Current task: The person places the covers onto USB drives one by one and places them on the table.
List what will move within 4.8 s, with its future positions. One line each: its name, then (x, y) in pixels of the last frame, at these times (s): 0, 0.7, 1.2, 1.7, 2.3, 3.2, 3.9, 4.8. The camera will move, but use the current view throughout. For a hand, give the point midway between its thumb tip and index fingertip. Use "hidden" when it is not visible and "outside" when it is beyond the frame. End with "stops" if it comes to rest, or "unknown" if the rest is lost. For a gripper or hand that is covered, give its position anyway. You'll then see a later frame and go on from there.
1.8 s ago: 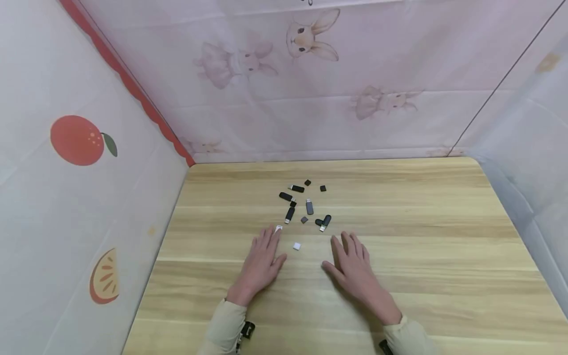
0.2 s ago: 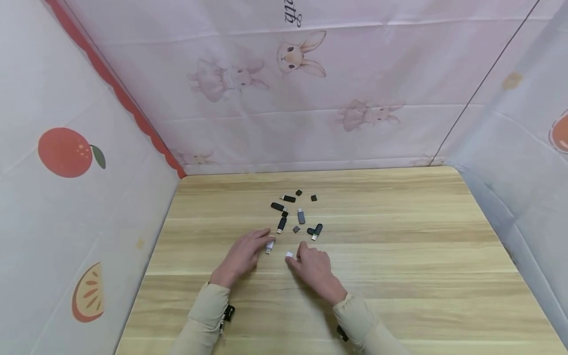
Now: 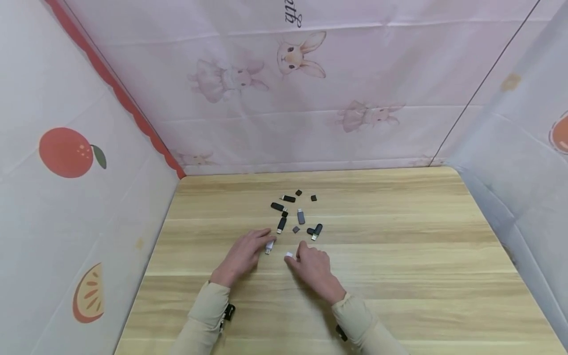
white USB drive: (269, 247) (269, 247) (270, 246) (269, 247) (273, 247) (282, 250) (293, 255) (296, 256)
white USB cap: (289, 255) (289, 255) (291, 254) (291, 253) (294, 250) (304, 251) (307, 253) (305, 256)
left hand: (265, 242) (268, 243) (268, 245) (264, 247) (268, 249) (277, 253) (285, 256) (289, 257)
right hand: (289, 258) (286, 259) (289, 256) (287, 253) (289, 252) (300, 254) (303, 255) (300, 259)

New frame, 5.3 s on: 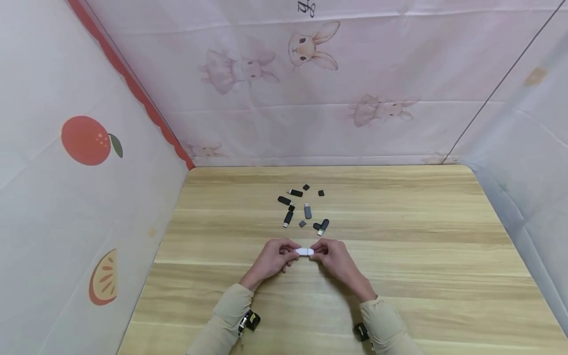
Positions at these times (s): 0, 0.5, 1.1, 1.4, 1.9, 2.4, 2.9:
left hand: (296, 252) (297, 252) (296, 252) (296, 252) (297, 249) (296, 240) (297, 225)
right hand: (306, 253) (306, 253) (306, 253) (306, 253) (306, 251) (307, 236) (308, 216)

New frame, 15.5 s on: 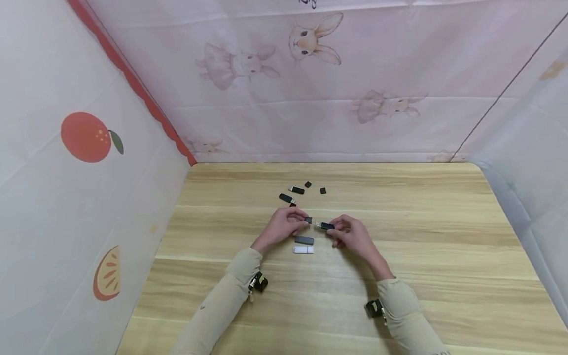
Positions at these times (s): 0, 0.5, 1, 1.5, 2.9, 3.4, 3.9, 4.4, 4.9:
glossy dark USB drive: (326, 226) (323, 226) (321, 228) (321, 229) (318, 228) (315, 228) (311, 229) stops
left hand: (305, 221) (300, 227) (302, 229) (303, 230) (304, 230) (301, 227) (298, 228) (297, 228) (289, 222)
right hand: (325, 229) (324, 227) (322, 228) (321, 230) (317, 230) (315, 229) stops

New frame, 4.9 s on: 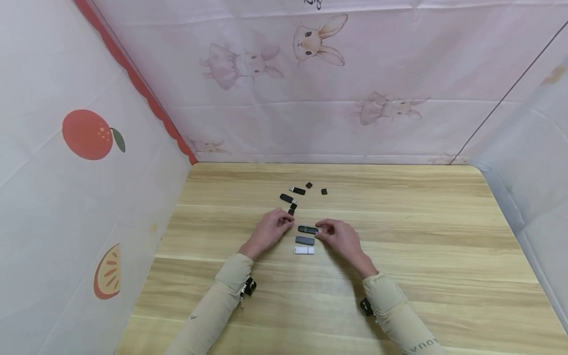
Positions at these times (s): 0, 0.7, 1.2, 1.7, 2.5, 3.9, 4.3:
left hand: (290, 223) (280, 217) (282, 214) (282, 214) (287, 217) stops
right hand: (311, 230) (314, 227) (314, 226) (316, 224) (300, 209) (298, 204) (296, 207)

